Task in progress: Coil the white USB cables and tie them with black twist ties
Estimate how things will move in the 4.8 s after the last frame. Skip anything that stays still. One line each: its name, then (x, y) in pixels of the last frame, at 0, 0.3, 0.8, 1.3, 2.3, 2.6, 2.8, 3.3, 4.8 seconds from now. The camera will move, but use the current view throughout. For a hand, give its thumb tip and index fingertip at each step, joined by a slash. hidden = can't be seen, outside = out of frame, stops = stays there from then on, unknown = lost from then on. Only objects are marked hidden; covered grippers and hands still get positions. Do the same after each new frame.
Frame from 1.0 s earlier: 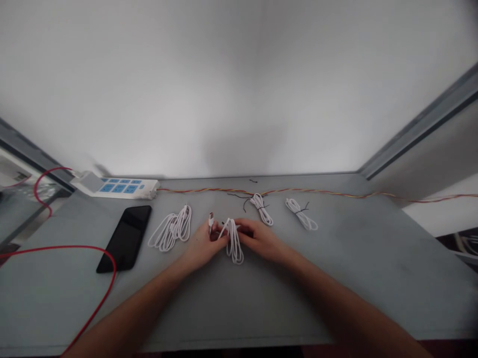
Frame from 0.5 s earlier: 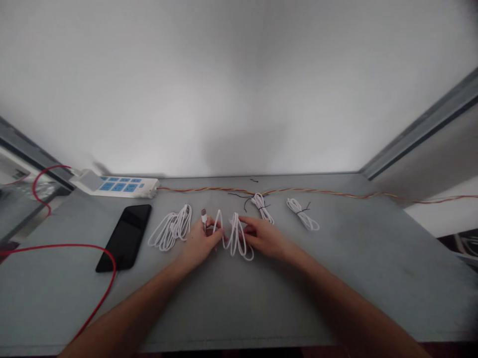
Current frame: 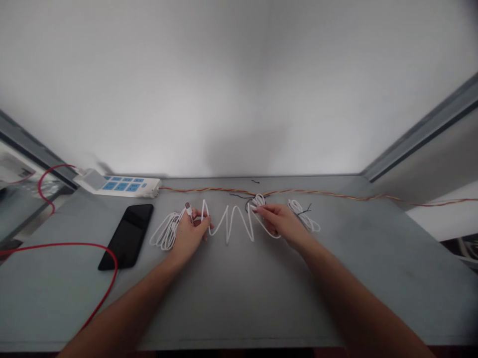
white USB cable: (229, 223) (228, 227) (229, 224) (235, 223) (232, 216) stops
left hand: (212, 217)/(196, 217) (207, 209)/(200, 215) (207, 210)/(213, 217) (218, 220)/(212, 208) (215, 220)/(218, 213) (217, 225)/(222, 219) (218, 225)/(224, 222) (220, 229)/(226, 224) (220, 232)/(228, 228)
right hand: (255, 208)/(253, 217) (252, 214)/(249, 219) (257, 208)/(253, 208) (260, 202)/(254, 206) (255, 214)/(250, 210) (253, 218)/(249, 216) (251, 220)/(248, 218) (250, 223)/(246, 222) (249, 226)/(246, 225)

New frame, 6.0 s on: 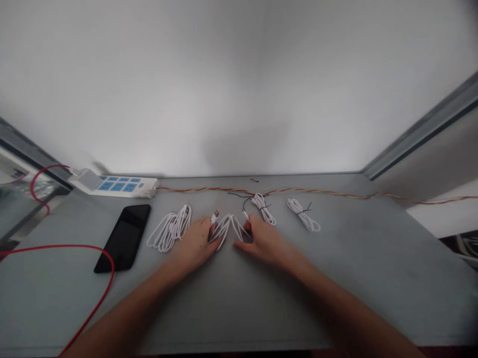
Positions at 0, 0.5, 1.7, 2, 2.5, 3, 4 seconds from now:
white USB cable: (230, 228) (228, 223) (233, 220) (232, 216) (231, 211) (233, 220) (232, 210)
left hand: (220, 236)/(215, 233) (223, 229)/(211, 230) (232, 234)/(233, 226) (226, 227)/(224, 218) (223, 222)/(219, 221) (233, 232)/(231, 229) (225, 220)/(217, 218)
right hand: (236, 244)/(245, 232) (232, 234)/(248, 223) (235, 226)/(255, 221) (239, 221)/(258, 215) (240, 221)/(258, 213) (232, 230)/(251, 222) (240, 221)/(258, 215)

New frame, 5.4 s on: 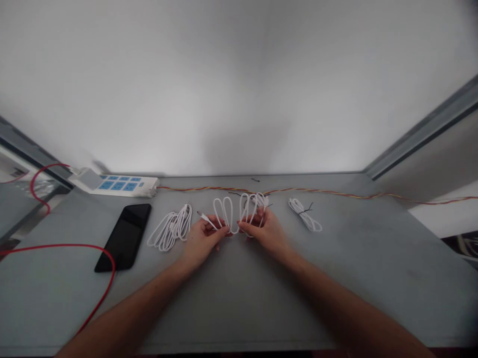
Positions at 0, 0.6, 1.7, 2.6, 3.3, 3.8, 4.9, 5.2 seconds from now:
white USB cable: (236, 213) (236, 214) (235, 227) (229, 225) (222, 219) (222, 220) (236, 228) (237, 226)
white USB cable with black tie: (263, 203) (263, 203) (263, 203) (263, 203) (282, 209) stops
black twist tie: hidden hidden (245, 203) (245, 203) (247, 205) (248, 209) (227, 226) (229, 226)
left hand: (231, 226)/(224, 224) (231, 227)/(221, 215) (230, 227)/(233, 234) (233, 233)/(239, 221) (222, 223)/(225, 219) (222, 222)/(226, 221) (231, 229)/(239, 222) (229, 227)/(232, 219)
right hand: (239, 222)/(255, 216) (238, 224)/(255, 217) (234, 227)/(232, 238) (238, 225)/(232, 227) (250, 217)/(244, 208) (250, 220)/(251, 216) (233, 234)/(227, 240) (235, 236)/(238, 248)

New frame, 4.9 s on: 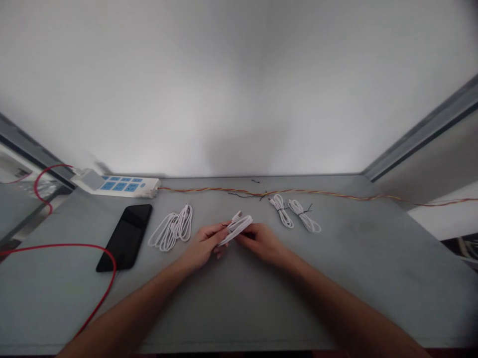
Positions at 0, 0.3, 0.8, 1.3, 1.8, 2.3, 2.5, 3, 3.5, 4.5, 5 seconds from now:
white USB cable: (236, 229) (237, 227) (237, 227) (237, 228) (236, 226) (235, 242) (234, 247) (231, 235) (228, 229) (268, 210) (268, 210)
white USB cable: (184, 223) (184, 223) (184, 223) (184, 223) (184, 223) (184, 223) (184, 223) (184, 223) (184, 223) (228, 235) (229, 234)
black twist tie: (227, 227) (229, 227) (231, 235) (232, 237) (234, 232) (233, 234) (233, 235) (233, 237) (231, 235) (269, 218) (269, 218)
left hand: (231, 229)/(239, 223) (229, 228)/(233, 220) (226, 235)/(236, 223) (228, 239)/(236, 226) (229, 239)/(237, 221) (225, 245)/(245, 241) (231, 249)/(242, 242) (229, 242)/(233, 222) (228, 230)/(228, 250) (224, 230)/(226, 220) (218, 232)/(218, 219)
right hand: (233, 234)/(228, 240) (235, 236)/(238, 249) (229, 234)/(234, 248) (227, 237)/(234, 250) (234, 232)/(237, 241) (238, 250)/(239, 255) (238, 251)/(238, 254) (238, 240)/(238, 248) (238, 234)/(232, 235) (233, 241)/(234, 234) (239, 237)/(231, 226)

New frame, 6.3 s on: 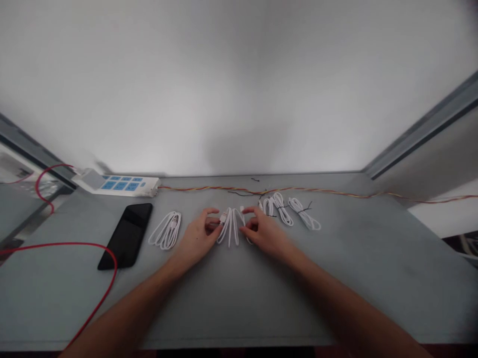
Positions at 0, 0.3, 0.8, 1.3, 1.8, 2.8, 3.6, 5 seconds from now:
white USB cable: (267, 207) (267, 207) (275, 199) (290, 200) (291, 211) stops
white USB cable: (232, 227) (231, 227) (231, 224) (233, 221) stops
white USB cable with black tie: (282, 208) (282, 208) (285, 202) (299, 205) stops
left hand: (223, 225)/(221, 213) (212, 217)/(211, 204) (209, 207)/(209, 210) (207, 208)/(208, 203) (218, 222)/(221, 217) (218, 229)/(221, 224) stops
right hand: (241, 227)/(239, 213) (243, 222)/(241, 207) (256, 207)/(259, 216) (260, 202)/(258, 205) (249, 220)/(242, 217) (245, 226)/(237, 225) (245, 228)/(238, 227) (247, 224)/(242, 222)

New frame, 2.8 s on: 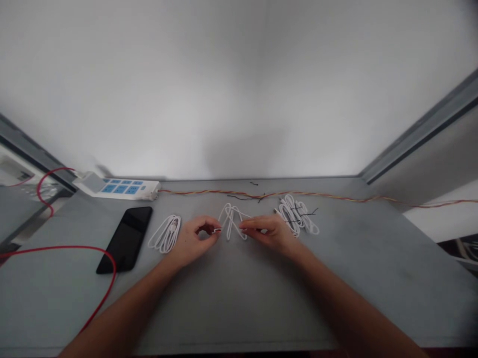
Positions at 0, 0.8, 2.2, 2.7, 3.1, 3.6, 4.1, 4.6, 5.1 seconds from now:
left hand: (218, 233)/(221, 228) (219, 233)/(222, 230) (220, 233)/(223, 229) (219, 233)/(222, 229) (219, 233)/(221, 230) (218, 233)/(220, 230) (214, 223)/(217, 224) (217, 233)/(214, 230) (222, 225)/(204, 227)
right hand: (244, 230)/(237, 229) (244, 232)/(237, 231) (246, 228)/(241, 225) (246, 227)/(241, 225) (246, 227)/(240, 224) (246, 227)/(240, 227) (249, 212)/(245, 213) (241, 236)/(252, 227) (239, 237)/(249, 225)

